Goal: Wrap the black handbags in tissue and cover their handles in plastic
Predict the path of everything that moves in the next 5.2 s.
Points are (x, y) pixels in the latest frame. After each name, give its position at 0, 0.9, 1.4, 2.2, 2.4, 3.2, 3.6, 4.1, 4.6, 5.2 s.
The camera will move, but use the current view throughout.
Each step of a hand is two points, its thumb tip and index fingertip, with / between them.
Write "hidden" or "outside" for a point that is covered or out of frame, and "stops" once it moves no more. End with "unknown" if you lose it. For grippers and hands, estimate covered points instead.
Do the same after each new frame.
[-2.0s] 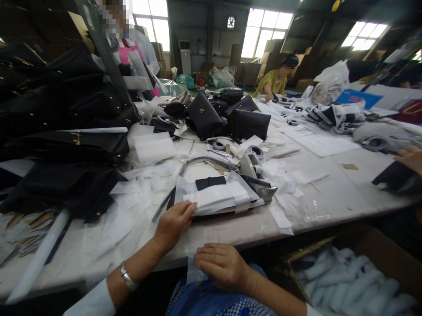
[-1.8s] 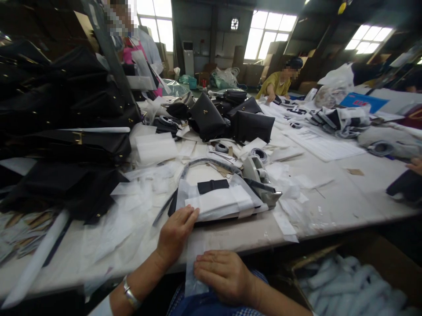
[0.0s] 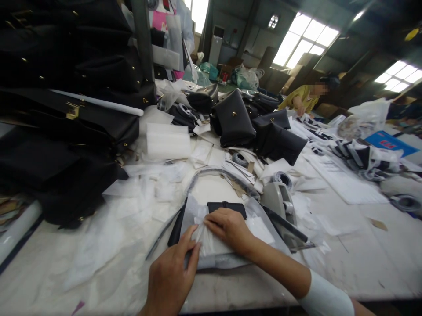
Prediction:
white tissue wrapping sheet: (221, 246) (223, 245) (232, 243) stops
piece of clear tape: hidden hidden hidden (326, 245) (323, 257) (331, 237) (310, 231) (306, 248) (322, 264) (313, 253)
left hand: (196, 245)/(196, 227) (196, 253)/(211, 235) (191, 252)/(212, 237) (190, 247)/(208, 232) (192, 244)/(206, 231) (194, 246)/(206, 232) (191, 243)/(205, 230) (191, 243)/(205, 230) (195, 245)/(207, 231) (193, 245)/(204, 230)
right hand: (206, 224)/(205, 225) (207, 219)/(208, 216) (316, 226)/(307, 226) (346, 261)/(331, 258) (345, 267)/(331, 264) (360, 243)/(349, 240) (318, 238)/(310, 240) (310, 251)/(300, 252) (336, 273)/(321, 279) (323, 260)/(306, 258)

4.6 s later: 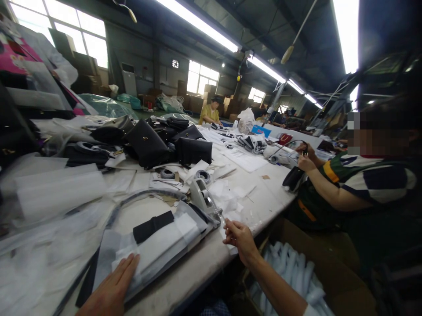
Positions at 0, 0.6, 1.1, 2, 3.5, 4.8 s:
piece of clear tape: (222, 219) (218, 215) (219, 232) (122, 267) (130, 251) (130, 250)
left hand: (122, 281)/(139, 258) (122, 284)/(136, 259) (110, 292)/(136, 258) (113, 277)/(116, 256) (113, 285)/(130, 259) (107, 285)/(131, 256)
right hand: (226, 219)/(226, 229) (221, 215)/(218, 222) (219, 233)/(218, 235) (121, 270)/(127, 265) (124, 244)/(128, 237) (116, 251)/(128, 241)

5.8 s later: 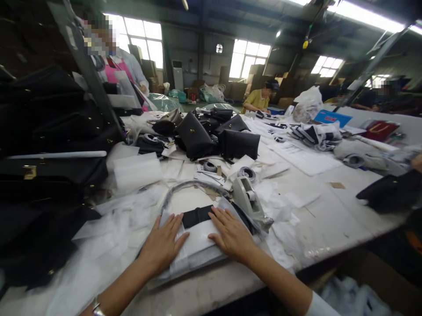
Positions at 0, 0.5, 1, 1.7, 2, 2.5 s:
black handbag with plastic-covered handle: (199, 228) (201, 227) (197, 233) (192, 244) (194, 243) (195, 246)
white tissue wrapping sheet: (200, 242) (204, 242) (199, 258) (198, 267) (200, 265) (202, 269)
left hand: (187, 234)/(184, 217) (159, 221)/(154, 217) (157, 228)/(156, 222) (159, 280)/(145, 246) (152, 282)/(140, 242) (148, 300)/(138, 246)
right hand: (208, 235)/(209, 213) (231, 238)/(231, 220) (227, 244)/(231, 224) (227, 245)/(221, 229) (225, 251)/(218, 237) (217, 258)/(208, 243)

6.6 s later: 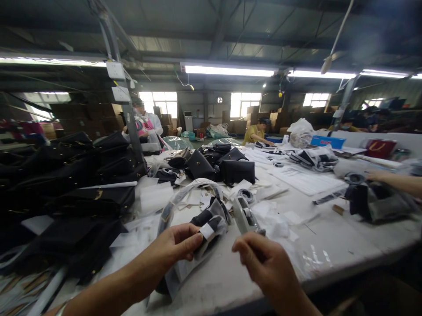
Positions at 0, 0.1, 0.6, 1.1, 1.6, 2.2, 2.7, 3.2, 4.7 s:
black handbag with plastic-covered handle: (196, 241) (196, 241) (196, 241) (189, 247) (190, 251) (196, 244) (183, 243) (185, 241) (182, 256)
white tissue wrapping sheet: (191, 262) (191, 262) (191, 262) (192, 259) (195, 262) (202, 257) (193, 256) (197, 245) (188, 270)
coiled strap in plastic: (210, 227) (215, 226) (202, 214) (190, 208) (189, 213) (182, 212) (172, 213) (174, 214) (176, 215)
left hand: (206, 238)/(205, 247) (210, 239)/(208, 244) (183, 189)/(181, 194) (190, 195)/(191, 204) (190, 198)/(193, 205) (179, 200)/(185, 205) (164, 204)/(165, 210) (162, 204)/(165, 207) (174, 207)/(179, 207)
right hand: (229, 243)/(226, 249) (223, 251)/(216, 257) (202, 206)/(199, 215) (190, 197)/(186, 204) (187, 199)/(185, 203) (223, 217)/(223, 208) (218, 203)/(218, 202) unknown

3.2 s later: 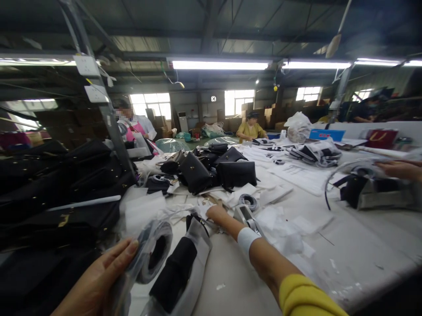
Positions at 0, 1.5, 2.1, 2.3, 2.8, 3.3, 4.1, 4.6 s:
coiled strap in plastic: (155, 251) (150, 266) (134, 292) (138, 290) (133, 304) (142, 286) (160, 271) (168, 266)
small paper wrapping strip: hidden (164, 262) (156, 298) (158, 285) (139, 284) (142, 284) (149, 291) (157, 282)
left hand: (135, 242)/(144, 239) (142, 260)/(157, 248) (139, 268)/(154, 249) (138, 263)/(139, 241) (135, 276)/(148, 261) (131, 278)/(146, 255) (154, 298)/(152, 274) (156, 296)/(155, 274)

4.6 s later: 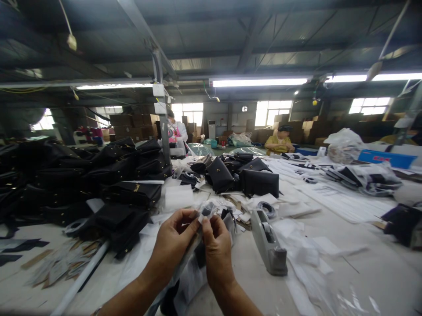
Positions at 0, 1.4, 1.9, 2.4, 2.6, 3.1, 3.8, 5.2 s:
black handbag with plastic-covered handle: (196, 263) (203, 266) (201, 268) (211, 257) (210, 252) (207, 252) (204, 252) (197, 263)
white tissue wrapping sheet: (194, 278) (199, 283) (200, 283) (213, 271) (213, 267) (211, 266) (205, 265) (199, 276)
coiled strap in plastic: (207, 213) (202, 220) (204, 220) (202, 217) (201, 216) (201, 215) (204, 215) (210, 220)
short piece of clear tape: hidden hidden hidden hidden hidden (270, 234) (247, 245) (205, 226)
left hand: (203, 220)/(199, 216) (191, 233)/(198, 214) (200, 225)/(201, 218) (202, 222)/(198, 216) (199, 221)/(195, 215) (195, 222)/(195, 215) (200, 221)/(197, 216) (204, 230)/(202, 223)
right hand: (204, 218)/(201, 219) (199, 224)/(198, 226) (203, 225)/(199, 215) (243, 227)/(238, 222) (277, 235)/(275, 240) (274, 233)/(274, 238) (252, 246)/(251, 251) (208, 233)/(213, 207)

